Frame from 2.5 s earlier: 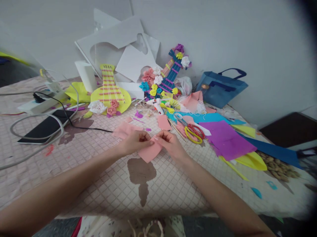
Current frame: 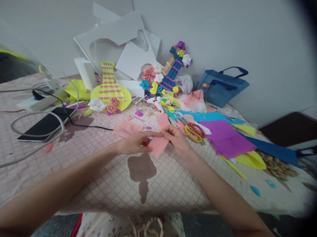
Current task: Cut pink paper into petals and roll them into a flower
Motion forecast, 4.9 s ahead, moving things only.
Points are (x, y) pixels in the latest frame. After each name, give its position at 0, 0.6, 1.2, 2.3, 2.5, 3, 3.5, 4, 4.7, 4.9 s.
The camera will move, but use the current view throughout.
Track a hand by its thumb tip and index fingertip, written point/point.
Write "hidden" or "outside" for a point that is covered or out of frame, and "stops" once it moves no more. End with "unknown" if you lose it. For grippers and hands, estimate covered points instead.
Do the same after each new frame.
pink paper piece: (158, 145) (159, 145) (157, 138) (154, 134) (153, 133) (153, 132) (154, 133) (156, 136) (155, 132) (150, 140)
left hand: (152, 151)/(162, 137) (152, 151)/(162, 137) (152, 144)/(159, 129) (150, 140)/(156, 124) (150, 139)/(155, 124) (149, 138)/(154, 123) (150, 139)/(155, 124) (151, 143)/(157, 128) (151, 138)/(153, 120) (152, 132)/(151, 121)
right hand: (162, 132)/(162, 133) (164, 129)/(163, 132) (165, 129)/(165, 133) (156, 137)/(158, 144) (155, 140)/(157, 145) (153, 145)/(154, 146) (160, 132)/(160, 138) (167, 125)/(166, 132) (156, 136)/(157, 138) (152, 144)/(154, 145)

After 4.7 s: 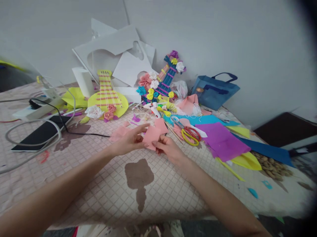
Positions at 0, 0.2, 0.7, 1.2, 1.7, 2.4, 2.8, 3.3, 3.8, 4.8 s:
pink paper piece: (151, 138) (147, 145) (140, 151) (146, 138) (144, 134) (144, 134) (147, 139) (144, 133) (131, 119) (131, 121)
red and yellow scissors: (187, 132) (187, 132) (187, 132) (187, 132) (186, 131) (192, 125) (165, 139) (163, 139) (151, 160) (151, 157)
left hand: (148, 143)/(150, 126) (148, 138)/(147, 127) (147, 138)/(145, 135) (147, 137)/(148, 135) (144, 133)/(146, 129) (144, 134)/(146, 131) (148, 139)/(148, 136) (145, 132)/(144, 131) (132, 121)/(131, 121) (138, 124)/(134, 124)
right hand: (153, 142)/(154, 143) (148, 150)/(151, 150) (144, 155)/(148, 158) (151, 142)/(154, 147) (186, 135)/(191, 131) (189, 128)/(192, 127) (155, 142)/(160, 140) (156, 141)/(155, 140) (157, 147)/(140, 172) (158, 144)/(141, 168)

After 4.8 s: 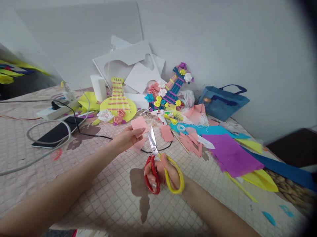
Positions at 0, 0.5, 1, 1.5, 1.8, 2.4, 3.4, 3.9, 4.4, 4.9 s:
pink paper piece: (140, 126) (142, 127) (143, 126) (143, 126) (143, 125) (142, 126) (145, 129) (145, 129) (146, 132) (147, 132)
left hand: (146, 130)/(143, 130) (146, 130)/(146, 128) (147, 132)/(148, 129) (147, 132)/(147, 129) (147, 132)/(146, 128) (146, 131)/(146, 128) (148, 135)/(151, 131) (148, 135)/(151, 130) (149, 138)/(152, 135) (149, 138)/(153, 136)
right hand: (165, 151)/(146, 174) (166, 151)/(147, 174) (168, 150)/(148, 174) (168, 150)/(154, 173) (169, 150)/(155, 174) (168, 151)/(154, 175) (169, 150)/(155, 174) (167, 151)/(156, 174) (170, 149)/(153, 174) (168, 150)/(156, 173)

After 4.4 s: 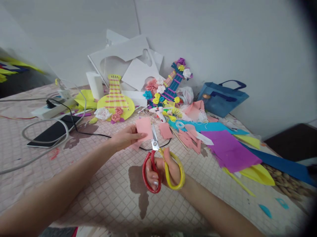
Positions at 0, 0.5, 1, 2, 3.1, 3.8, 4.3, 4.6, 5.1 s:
pink paper piece: (144, 130) (145, 130) (145, 131) (148, 134) (148, 134) (157, 131) (164, 128) stops
red and yellow scissors: (159, 159) (159, 159) (159, 158) (161, 158) (193, 139) stops
pink paper piece: (135, 145) (135, 145) (135, 145) (135, 145) (135, 145) (135, 145) (135, 145) (132, 137) (141, 135)
left hand: (147, 136)/(150, 133) (147, 136)/(151, 133) (148, 137)/(151, 134) (149, 141)/(153, 136) (149, 140)/(150, 137) (148, 139)/(146, 135) (128, 132)/(125, 130) (126, 136)/(122, 134) (142, 142)/(140, 138)
right hand: (168, 147)/(151, 171) (166, 147)/(154, 170) (166, 147)/(152, 170) (168, 146)/(153, 168) (189, 137)/(196, 136) (161, 131)/(164, 127) (164, 137)/(162, 134) (159, 140)/(158, 138) (150, 144)/(152, 132)

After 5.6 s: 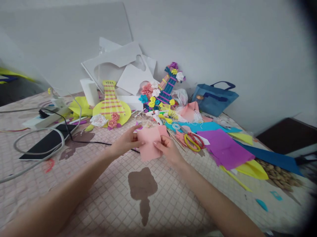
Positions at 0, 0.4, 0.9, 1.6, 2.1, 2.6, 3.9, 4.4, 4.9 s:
pink paper piece: (150, 144) (152, 141) (152, 144) (149, 146) (151, 145) (149, 156) (148, 159) (148, 160) (149, 157)
left hand: (146, 142)/(144, 127) (147, 140)/(146, 136) (143, 139)/(145, 138) (149, 145)/(147, 139) (150, 142)/(150, 142) (152, 151)/(150, 152) (153, 150)/(147, 156) (154, 151)/(147, 156) (150, 142)/(147, 154)
right hand: (154, 142)/(155, 144) (156, 141)/(158, 143) (161, 141)/(160, 140) (161, 138)/(157, 138) (156, 143)/(157, 145) (152, 147)/(154, 149) (153, 146)/(153, 148) stops

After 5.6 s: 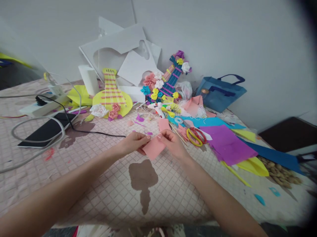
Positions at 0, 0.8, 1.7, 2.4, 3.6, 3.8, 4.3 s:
pink paper piece: (154, 148) (151, 151) (152, 150) (149, 141) (150, 140) stops
left hand: (155, 138)/(152, 147) (154, 141)/(149, 145) (154, 140)/(149, 145) (150, 133)/(146, 138) (150, 132)/(145, 137) stops
right hand: (158, 135)/(160, 139) (155, 138)/(155, 141) (155, 136)/(155, 140) (157, 136)/(157, 140) (152, 140)/(156, 145) (150, 143)/(152, 146) (153, 140)/(153, 139)

